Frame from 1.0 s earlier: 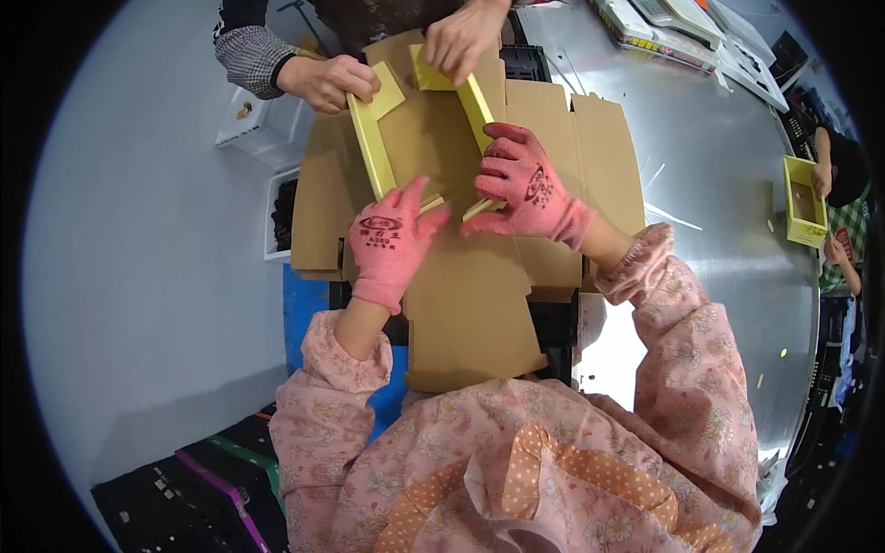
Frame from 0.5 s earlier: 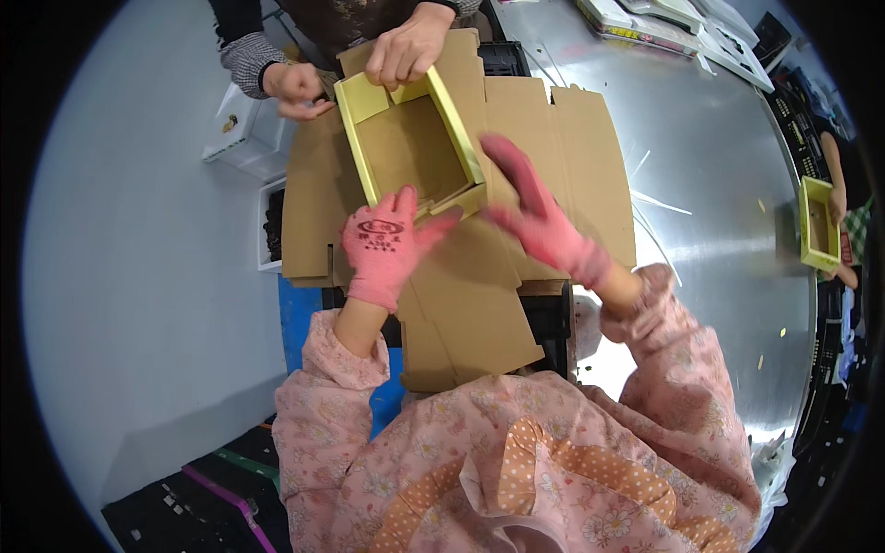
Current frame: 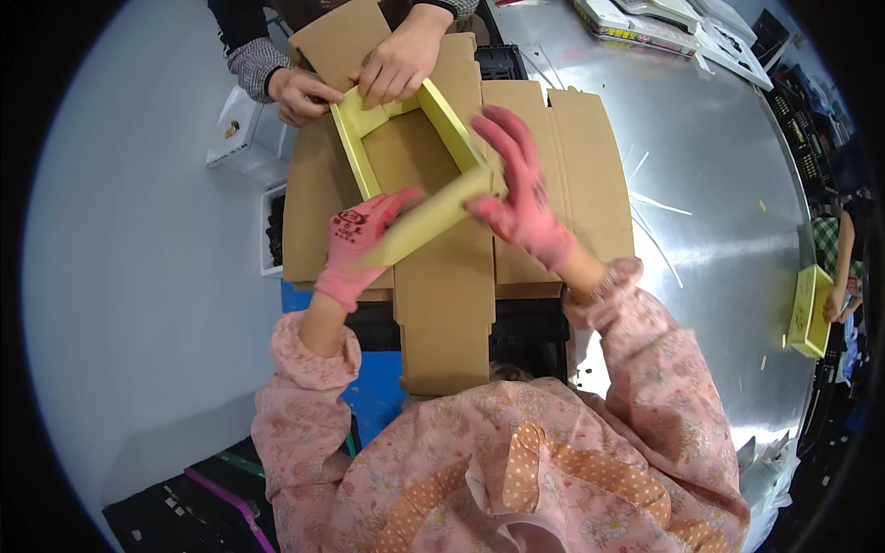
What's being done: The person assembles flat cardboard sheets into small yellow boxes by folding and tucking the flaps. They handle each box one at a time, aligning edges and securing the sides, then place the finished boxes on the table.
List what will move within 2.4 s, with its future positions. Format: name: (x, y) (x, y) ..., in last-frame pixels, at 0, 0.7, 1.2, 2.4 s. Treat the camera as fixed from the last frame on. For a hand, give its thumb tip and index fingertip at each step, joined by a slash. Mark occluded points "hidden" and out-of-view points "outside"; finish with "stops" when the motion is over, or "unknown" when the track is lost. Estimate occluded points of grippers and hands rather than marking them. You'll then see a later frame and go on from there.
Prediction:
yellow cardboard box: (411, 159) (405, 146) (393, 142) (385, 155)
left hand: (410, 228)/(395, 196) (433, 211)/(394, 170) (421, 232)/(423, 221) (411, 259)/(417, 223)
right hand: (465, 201)/(472, 139) (468, 208)/(426, 161) (449, 216)/(425, 199) (375, 243)/(375, 185)

